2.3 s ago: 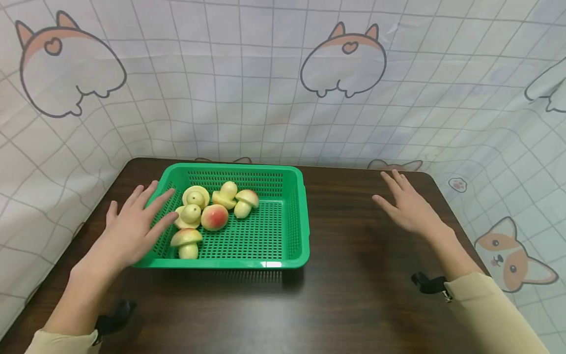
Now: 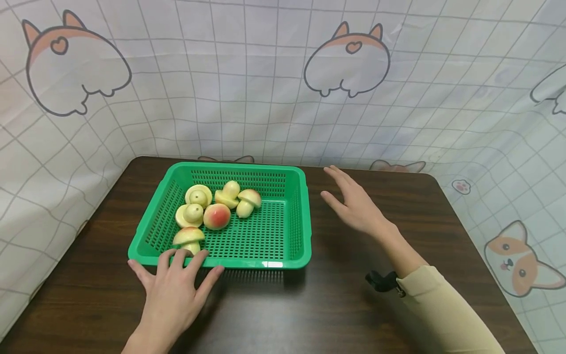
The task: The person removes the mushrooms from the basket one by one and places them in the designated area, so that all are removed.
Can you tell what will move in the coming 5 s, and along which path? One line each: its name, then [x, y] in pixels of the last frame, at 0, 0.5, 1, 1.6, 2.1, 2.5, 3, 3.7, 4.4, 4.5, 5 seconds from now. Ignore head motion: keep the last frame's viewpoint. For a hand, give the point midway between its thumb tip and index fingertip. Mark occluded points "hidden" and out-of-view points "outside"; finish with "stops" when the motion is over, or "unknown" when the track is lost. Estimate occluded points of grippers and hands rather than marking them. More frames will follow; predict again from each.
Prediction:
yellow toy mushroom with reddish cap: [248, 202] [248, 202] [248, 202] [248, 202] [248, 202] [248, 202] [248, 201] [249, 210] [256, 212] stops
right hand: [321, 180] [300, 182] [279, 184] [261, 189] [253, 190] [249, 193] [249, 194] [251, 203] stops

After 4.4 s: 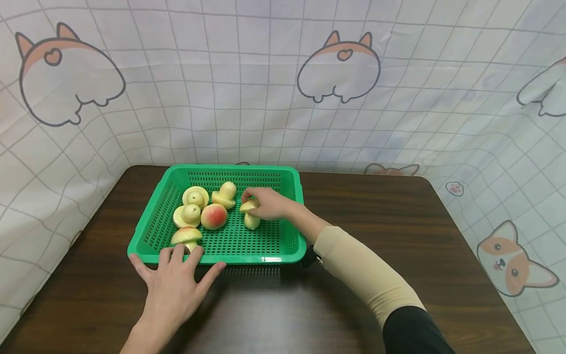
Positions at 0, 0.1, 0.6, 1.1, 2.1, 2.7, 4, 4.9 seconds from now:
yellow toy mushroom with reddish cap: [251, 212] [252, 213] [253, 211] [251, 208] [256, 202] [265, 198] [303, 197] [322, 201]
right hand: [246, 206] [247, 207] [246, 205] [245, 204] [250, 197] [260, 191] [297, 189] [314, 194]

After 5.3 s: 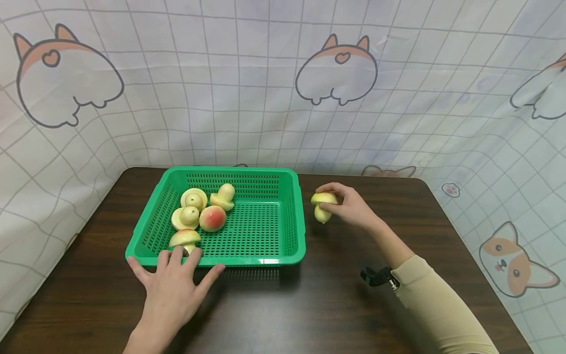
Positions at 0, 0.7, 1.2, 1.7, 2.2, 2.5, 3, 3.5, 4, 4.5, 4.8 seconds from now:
right hand: [316, 198] [315, 200] [315, 200] [314, 199] [316, 198] [318, 198] [323, 197] [324, 189] [311, 184] [292, 186] [278, 191]

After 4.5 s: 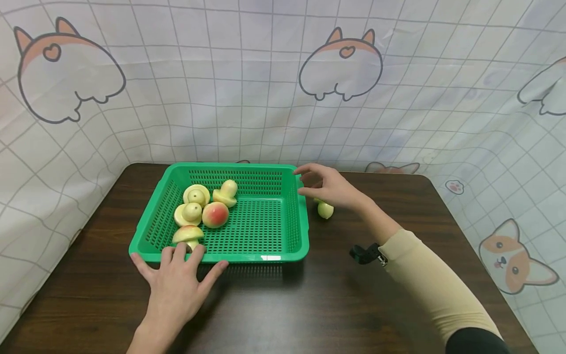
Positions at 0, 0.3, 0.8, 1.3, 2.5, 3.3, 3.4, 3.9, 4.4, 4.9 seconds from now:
yellow toy mushroom with reddish cap: [188, 238] [188, 238] [188, 238] [188, 238] [188, 238] [188, 238] [188, 238] [192, 238] [194, 239] [204, 242]
left hand: [217, 255] [216, 255] [216, 254] [215, 255] [204, 256] stops
right hand: [295, 183] [281, 188] [260, 201] [243, 214] [220, 232] [206, 236] stops

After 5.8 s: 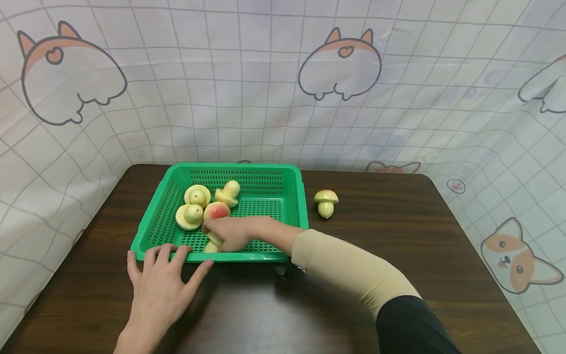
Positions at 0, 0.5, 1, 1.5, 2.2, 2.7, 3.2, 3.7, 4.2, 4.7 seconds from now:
yellow toy mushroom with reddish cap: [213, 242] [220, 240] [228, 239] [236, 233] [247, 225] [254, 218] [268, 210] [291, 203] [311, 200] [330, 197]
right hand: [215, 239] [217, 240] [222, 237] [227, 229] [236, 220] [243, 212] [257, 205] [281, 198] [301, 192] [321, 189]

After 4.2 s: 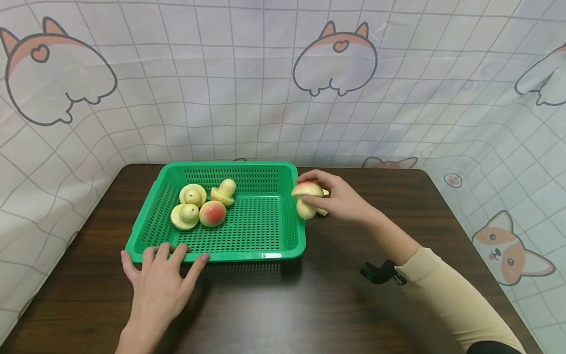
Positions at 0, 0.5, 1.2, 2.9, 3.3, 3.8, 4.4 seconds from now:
yellow toy mushroom with reddish cap: [307, 198] [326, 195] [346, 198] [350, 201] [348, 201] stops
right hand: [297, 190] [318, 187] [337, 189] [343, 192] [341, 192] [343, 191] [348, 187]

